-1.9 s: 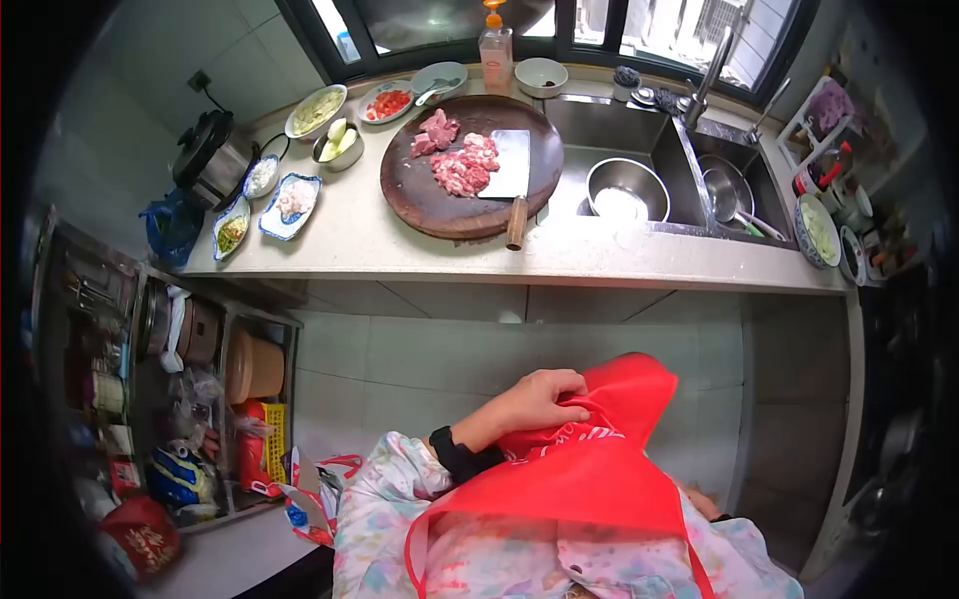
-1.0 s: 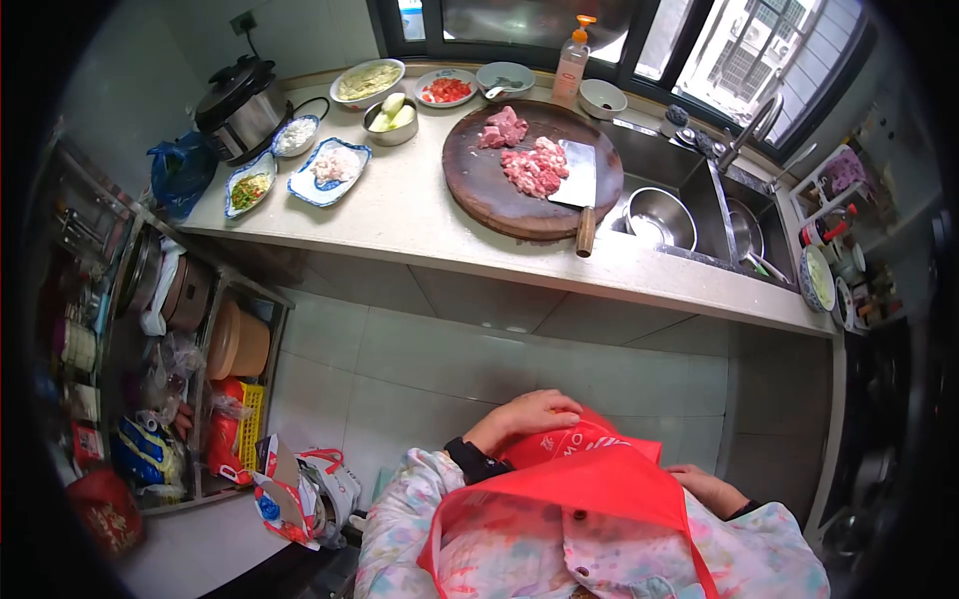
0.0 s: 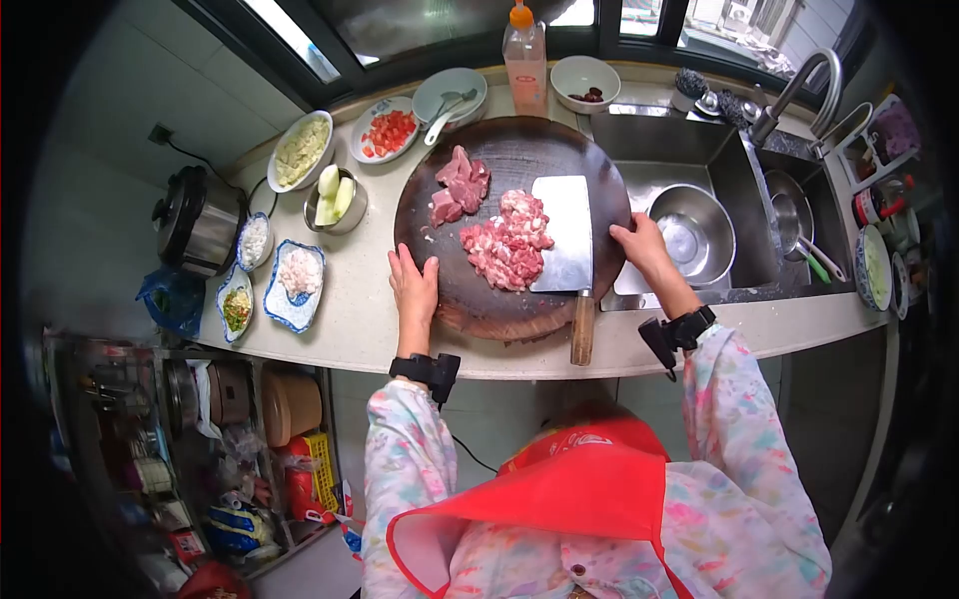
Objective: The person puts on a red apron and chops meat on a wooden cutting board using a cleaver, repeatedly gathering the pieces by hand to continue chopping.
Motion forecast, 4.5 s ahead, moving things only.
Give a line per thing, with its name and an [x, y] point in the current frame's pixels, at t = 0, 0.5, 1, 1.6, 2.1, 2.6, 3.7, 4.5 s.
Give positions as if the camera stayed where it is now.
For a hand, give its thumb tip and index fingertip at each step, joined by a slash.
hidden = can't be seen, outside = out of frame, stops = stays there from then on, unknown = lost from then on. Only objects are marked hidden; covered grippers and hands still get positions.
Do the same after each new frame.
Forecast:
round wooden cutting board: [512, 225] [509, 225] [516, 226] [494, 251] stops
cleaver with wooden handle: [565, 243] [565, 243] [565, 243] [548, 253] [486, 202] [477, 242] [477, 238] [460, 239]
small piece of raw meat: [444, 211] [444, 211] [444, 211] [427, 242] [429, 243] [433, 252] [423, 276] [407, 254]
left hand: [432, 261]/[398, 245] [431, 274]/[402, 257] [429, 195]/[421, 181] [424, 251]/[412, 223] [430, 247]/[422, 228] [435, 256]/[422, 248] [420, 282]/[412, 269] [411, 260]/[407, 250]
right hand: [610, 231]/[618, 225] [617, 245]/[622, 224] [616, 258]/[628, 256] [575, 335]/[594, 309] [533, 314]/[541, 263] [510, 299]/[515, 238] [518, 313]/[528, 264] [508, 311]/[512, 257]

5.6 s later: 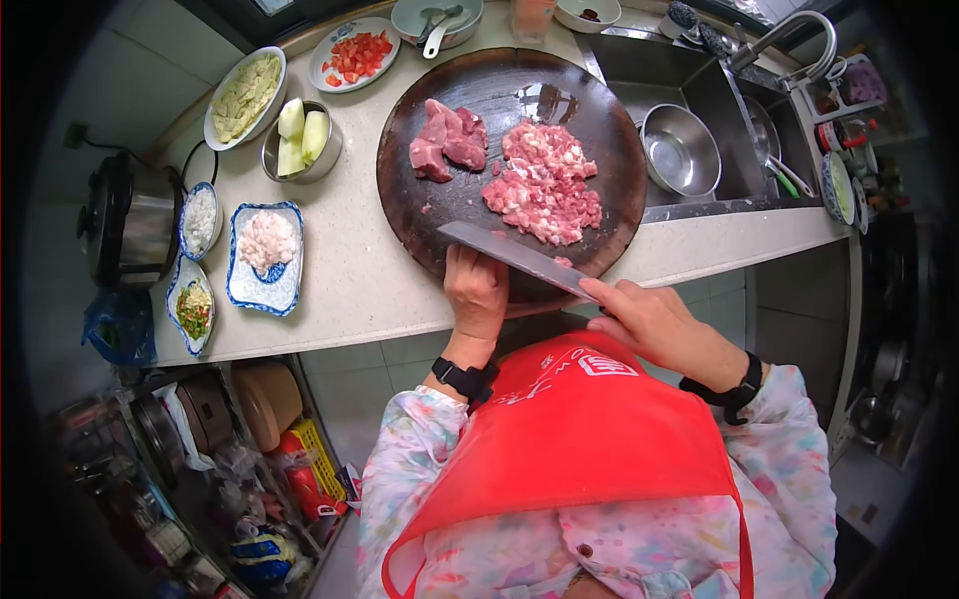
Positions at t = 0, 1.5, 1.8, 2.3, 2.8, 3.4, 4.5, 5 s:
cleaver with wooden handle: [520, 259] [463, 220] [480, 235] [497, 247] [484, 219] [488, 221] [509, 236] [575, 106]
left hand: [497, 251]/[500, 234] [494, 245]/[495, 239] [495, 247]/[494, 236] [486, 243]/[484, 239] [485, 242]/[486, 237] [483, 247]/[485, 243] [449, 232]/[445, 226] [503, 183]/[507, 161]
right hand: [592, 326]/[583, 282] [539, 261]/[531, 237] [554, 272]/[545, 247] [577, 277]/[568, 251] [555, 259]/[553, 242] [556, 266]/[558, 250] [571, 263]/[574, 252] [627, 193]/[624, 160]

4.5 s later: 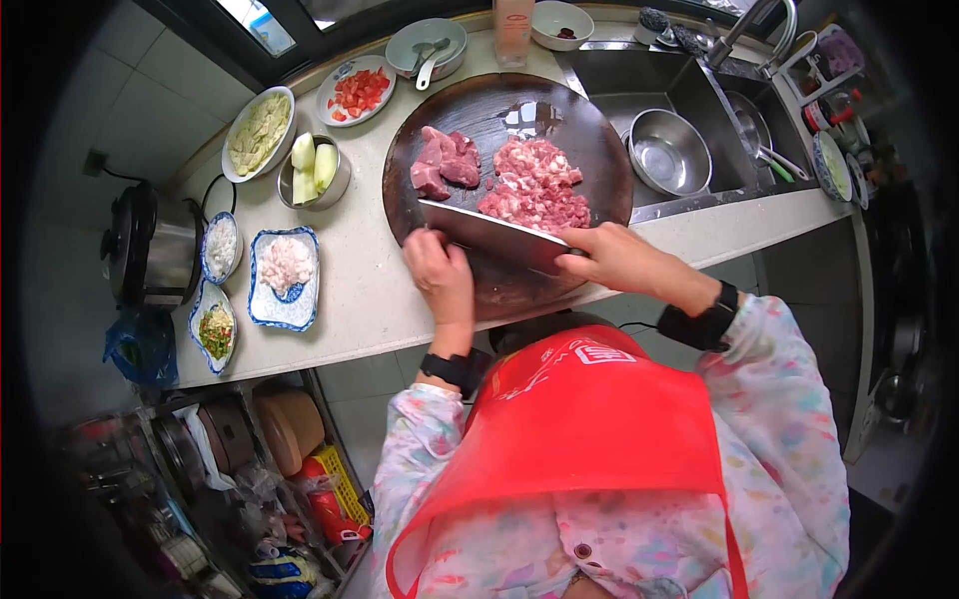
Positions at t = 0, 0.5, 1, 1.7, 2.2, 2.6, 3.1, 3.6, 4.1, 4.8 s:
cleaver with wooden handle: [501, 240] [541, 116] [544, 152] [538, 179] [545, 159] [510, 214] [548, 187] [549, 187] [548, 184] [496, 246]
pile of chopped fatty meat: [535, 187] [540, 180] [532, 184] [530, 156] stops
lean pink meat chunk: [427, 178] [427, 178] [420, 168] [431, 227] [473, 238] [472, 240] [465, 240] [464, 238] [477, 237] [481, 229]
left hand: [449, 243]/[445, 238] [494, 195]/[497, 175] [426, 174]/[416, 160] [434, 234]/[420, 210] [477, 244]/[461, 222] [475, 246]/[458, 231] [461, 255]/[442, 234] [463, 243]/[437, 219] [471, 234]/[456, 221] [474, 246]/[467, 236]
right hand: [559, 259]/[562, 250] [597, 186]/[593, 158] [582, 192]/[577, 150] [607, 209]/[583, 172] [603, 210]/[589, 177] [588, 242]/[573, 224] [601, 233]/[600, 228] [600, 236]/[598, 226] [598, 240]/[593, 225] [570, 285]/[557, 260]

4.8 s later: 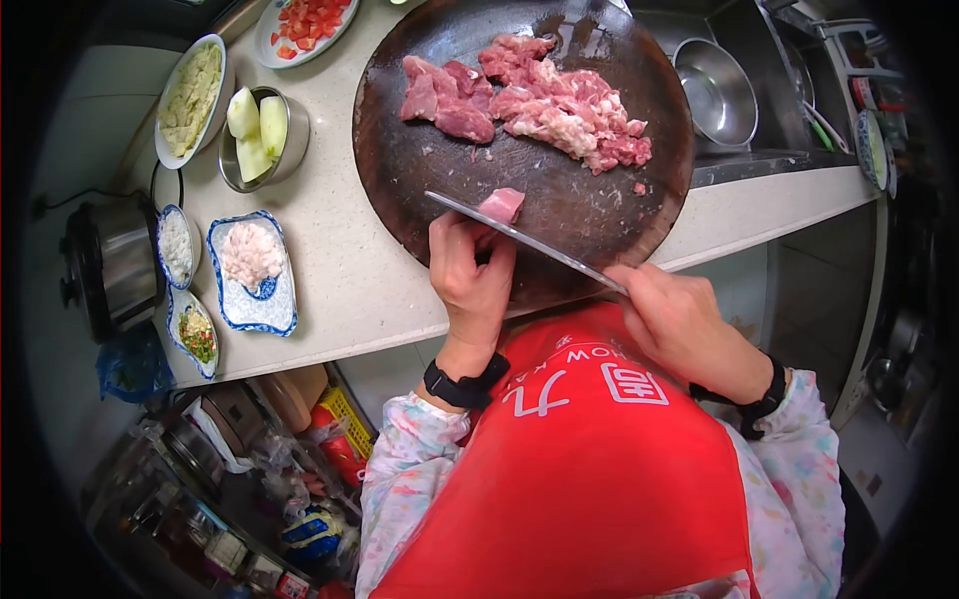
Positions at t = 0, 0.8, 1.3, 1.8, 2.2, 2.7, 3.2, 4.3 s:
cleaver with wooden handle: [527, 244] [448, 179] [590, 211] [591, 192] [512, 249] [466, 239] [490, 217] [535, 250]
lean pink meat chunk: [501, 208] [489, 157] [489, 157] [506, 231] [507, 221] [491, 207] [498, 231] [499, 219]
left hand: [493, 234]/[484, 226] [493, 222]/[489, 215] [425, 189]/[425, 152] [517, 239]/[494, 228] [515, 239]/[506, 221] [515, 231]/[502, 212] [502, 238]/[501, 230] [511, 224]/[496, 213]
right hand: [625, 305]/[614, 276] [559, 230]/[561, 217] [664, 271]/[661, 251] [664, 266]/[658, 242] [620, 297]/[611, 271] [580, 272]/[562, 240] [608, 256]/[588, 224] [634, 298]/[622, 268]

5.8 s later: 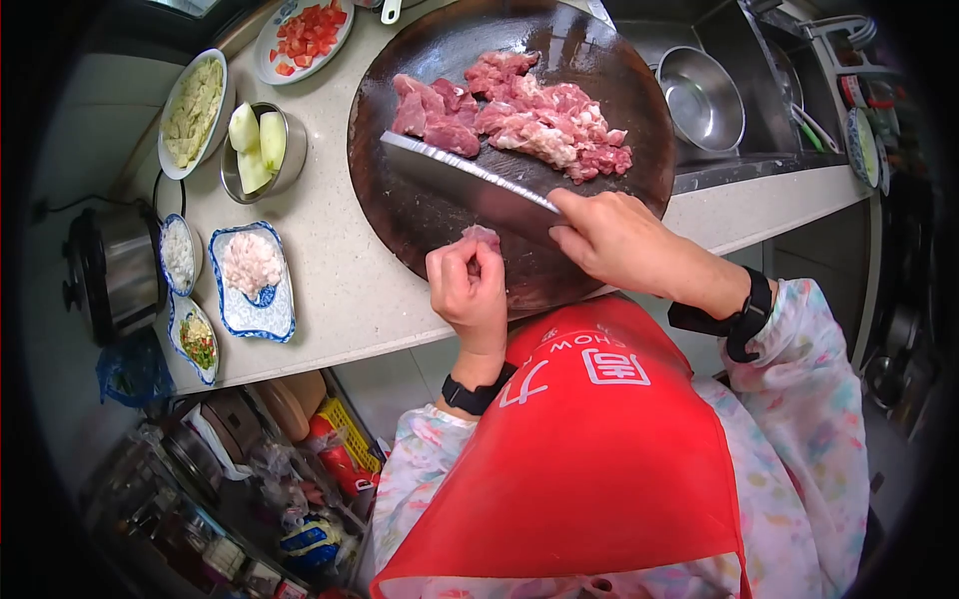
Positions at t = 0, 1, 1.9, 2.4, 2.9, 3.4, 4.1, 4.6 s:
cleaver with wooden handle: [477, 186] [425, 230] [460, 246] [506, 210] [533, 184] [624, 189] [598, 183] [468, 273]
lean pink meat chunk: [479, 241] [464, 252] [471, 234] [476, 248] [465, 244] [455, 226] [482, 244] [480, 244]
left hand: [478, 241]/[476, 245] [477, 243]/[472, 249] [481, 243]/[469, 240] [467, 243]/[467, 240] [467, 245]/[458, 238] [640, 255]/[630, 201] [467, 248]/[465, 233] [495, 260]/[489, 241]
right hand: [562, 236]/[564, 223] [538, 267]/[531, 245] [567, 275]/[563, 259] [599, 254]/[600, 238] [613, 228]/[616, 212] [705, 213]/[689, 183] [662, 260]/[653, 228] [579, 300]/[547, 259]

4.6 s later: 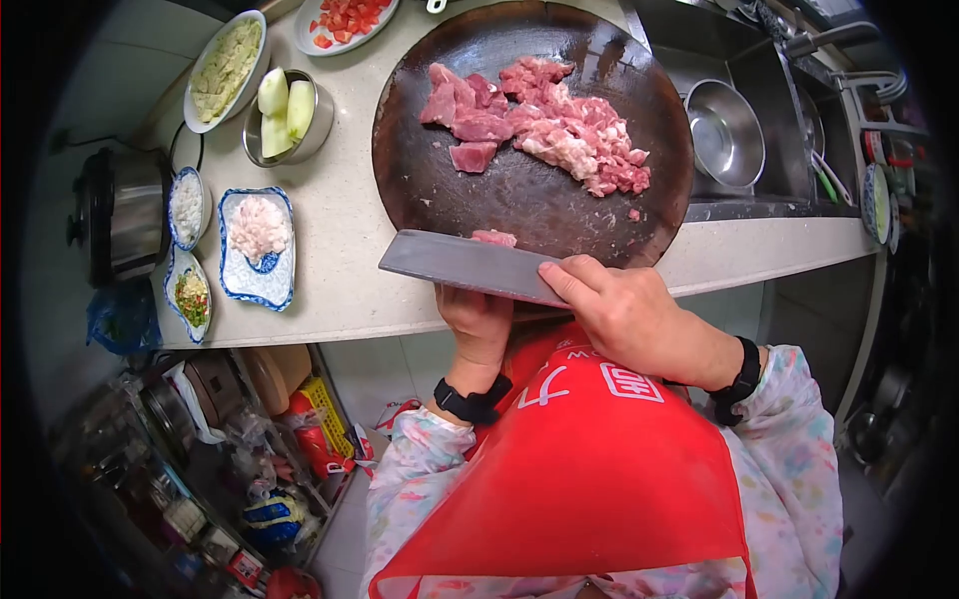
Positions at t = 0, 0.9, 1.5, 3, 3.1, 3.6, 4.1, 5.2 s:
cleaver with wooden handle: [477, 267] [510, 253] [492, 256] [473, 255] [495, 258] [477, 208] [507, 261] [440, 247]
lean pink meat chunk: [493, 240] [483, 231] [484, 234] [482, 238] [488, 239] [481, 246] [478, 234] [467, 230]
left hand: [503, 259]/[501, 239] [496, 247]/[485, 233] [497, 250]/[485, 237] [493, 250]/[485, 236] [495, 248]/[479, 232] [489, 252]/[489, 242] [496, 248]/[478, 231] [494, 251]/[485, 237]
right hand: [582, 309]/[556, 264] [598, 294]/[582, 266] [596, 292]/[587, 272] [588, 283]/[575, 264] [603, 292]/[594, 273] [572, 255]/[562, 234] [608, 290]/[602, 272] [548, 266]/[537, 247]

